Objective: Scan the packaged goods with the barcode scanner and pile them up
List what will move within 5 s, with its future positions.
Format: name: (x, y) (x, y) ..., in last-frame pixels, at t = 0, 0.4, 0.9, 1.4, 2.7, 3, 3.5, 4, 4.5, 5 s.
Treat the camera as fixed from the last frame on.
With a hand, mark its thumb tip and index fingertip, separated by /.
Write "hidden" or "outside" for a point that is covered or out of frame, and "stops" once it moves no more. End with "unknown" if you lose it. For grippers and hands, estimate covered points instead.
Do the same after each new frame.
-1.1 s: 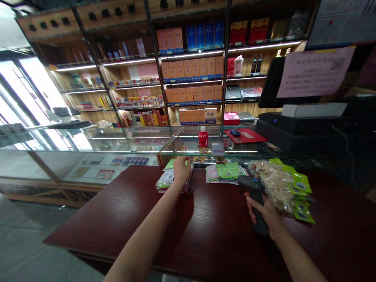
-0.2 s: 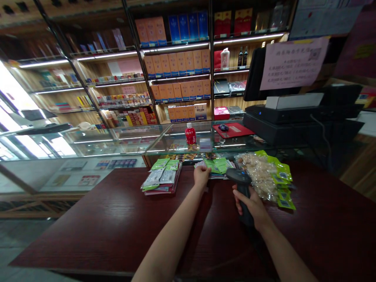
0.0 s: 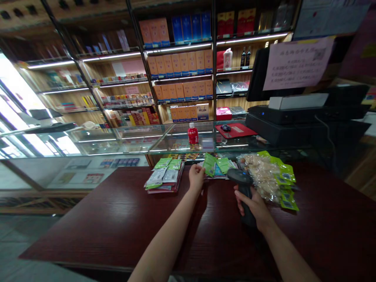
black barcode scanner: (244, 193) (235, 200) (236, 202) (239, 199) (240, 201) (239, 200) (240, 198) (241, 197) (240, 198) (236, 200)
green snack packet: (210, 164) (204, 172) (196, 168) (197, 168) (170, 164) stops
left hand: (206, 168)/(202, 170) (197, 174)/(194, 177) (192, 173)/(189, 177) (193, 173)/(189, 177) (166, 165)/(163, 165) (164, 166)/(162, 167) (190, 164)/(190, 163) (205, 172)/(199, 174) (200, 171)/(195, 176) (196, 174)/(192, 179)
right hand: (234, 190)/(236, 188) (226, 202)/(226, 197) (227, 202)/(228, 201) (230, 198)/(231, 196) (230, 197)/(231, 195) (230, 197)/(231, 195) (231, 196)/(231, 193) (231, 195)/(232, 193) (230, 195)/(232, 193) (227, 201)/(228, 197)

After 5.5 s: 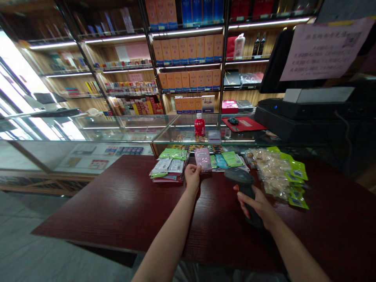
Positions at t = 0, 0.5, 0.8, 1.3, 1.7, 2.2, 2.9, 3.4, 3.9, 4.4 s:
pink snack packet: (203, 159) (209, 160) (185, 148) (163, 162) stops
left hand: (201, 165)/(197, 169) (204, 166)/(201, 169) (176, 155)/(175, 158) (153, 165)/(152, 168) (155, 167)/(155, 167) (193, 160)/(194, 159) (204, 165)/(203, 166) (198, 169)/(199, 168) stops

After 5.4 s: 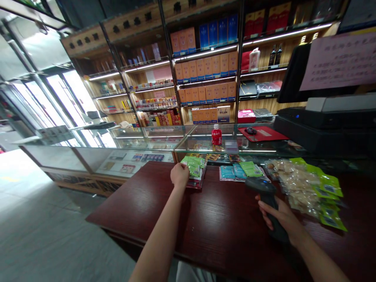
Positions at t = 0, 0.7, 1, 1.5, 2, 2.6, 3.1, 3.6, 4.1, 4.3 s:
black barcode scanner: (268, 204) (267, 204) (267, 204) (268, 204) (268, 204) (272, 201) (280, 196) (280, 195) (278, 197) (272, 199)
green snack packet: (192, 165) (199, 170) (201, 171) (199, 170) stops
green snack packet: (250, 169) (250, 169) (250, 169) (250, 169) (250, 169) (250, 169) (250, 169) (249, 166) (232, 165) (226, 166)
left hand: (186, 167)/(186, 168) (194, 175)/(196, 171) (193, 175)/(197, 171) (204, 175)/(197, 174) (202, 173)/(196, 170) (226, 174)/(224, 169) (250, 169)/(241, 169) (247, 171)/(241, 171) (228, 172)/(225, 174) (224, 173)/(220, 176)
right hand: (257, 201)/(258, 198) (257, 201)/(258, 198) (257, 201)/(257, 198) (257, 201)/(258, 198) (257, 201)/(258, 198) (260, 195)/(262, 194) (267, 188)/(271, 189) (268, 187)/(271, 189) (265, 191)/(267, 190) (261, 195)/(261, 192)

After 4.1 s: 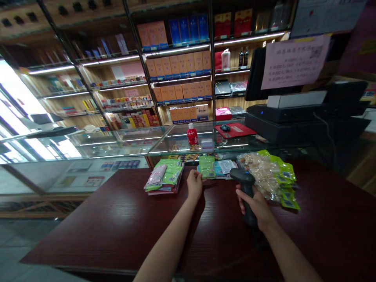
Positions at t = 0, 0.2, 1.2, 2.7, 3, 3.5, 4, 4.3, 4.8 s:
black barcode scanner: (247, 193) (242, 196) (239, 200) (240, 200) (242, 201) (243, 202) (245, 202) stops
green snack packet: (207, 166) (201, 168) (200, 169) (150, 161) (139, 177) (144, 184) (148, 179) stops
left hand: (203, 173)/(200, 176) (199, 175)/(196, 178) (198, 175)/(195, 178) (142, 168)/(141, 170) (130, 184)/(132, 184) (139, 193)/(142, 189) (145, 192)/(150, 183) (141, 195)/(144, 186) (155, 193)/(159, 181)
right hand: (235, 189)/(238, 187) (231, 194)/(233, 190) (229, 198)/(231, 195) (230, 198)/(232, 196) (231, 198)/(233, 196) (232, 198)/(234, 195) stops

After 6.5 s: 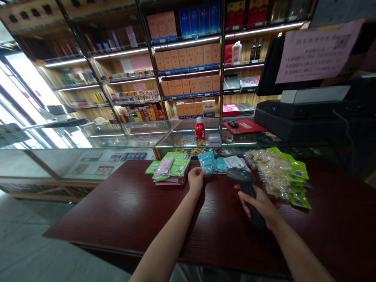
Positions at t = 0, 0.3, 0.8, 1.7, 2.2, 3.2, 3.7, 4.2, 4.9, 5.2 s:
green snack packet: (153, 167) (153, 167) (153, 167) (153, 167) (153, 167) (153, 167) (153, 167) (155, 169) (146, 160) (167, 157)
blue snack packet: (207, 162) (205, 163) (205, 163) (200, 154) (177, 155) (179, 158) stops
left hand: (207, 170)/(205, 170) (203, 171)/(203, 171) (202, 172)/(203, 171) (194, 162)/(195, 162) (171, 158)/(172, 160) (183, 162)/(181, 163) (166, 157)/(167, 157) (151, 173)/(147, 175) (144, 165)/(140, 164) (163, 158)/(159, 157)

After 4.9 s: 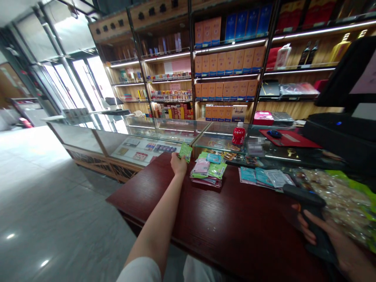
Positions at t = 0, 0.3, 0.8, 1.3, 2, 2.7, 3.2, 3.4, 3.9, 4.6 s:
black barcode scanner: (314, 218) (313, 216) (312, 215) (312, 215) (311, 214) (313, 215) (312, 215) (312, 215) (314, 215) (320, 210)
pink snack packet: (201, 166) (201, 166) (201, 166) (201, 166) (201, 166) (200, 163) (194, 163) (191, 162) stops
green snack packet: (217, 171) (217, 171) (217, 171) (217, 171) (217, 171) (211, 167) (204, 167) (202, 166) stops
green snack packet: (186, 153) (205, 154) (208, 155) (207, 155) (207, 155) (206, 154) (202, 153) stops
stack of assorted snack packets: (209, 174) (209, 174) (209, 174) (209, 174) (209, 174) (205, 170) (199, 168) (197, 168) stops
left hand: (184, 157)/(181, 155) (203, 154)/(199, 152) (207, 156)/(199, 157) (225, 167)/(225, 162) (229, 175)/(228, 172) (227, 173)/(226, 171) (221, 171)/(222, 169) (219, 170)/(220, 169) (219, 169)/(220, 168) (281, 174)/(265, 168)
right hand: (301, 211)/(295, 206) (302, 210)/(296, 206) (302, 209)/(295, 205) (302, 209)/(295, 205) (302, 209)/(295, 204) (303, 208)/(296, 205) (302, 208)/(296, 204) (302, 208)/(296, 204) (305, 207)/(297, 205) (308, 200)/(304, 200)

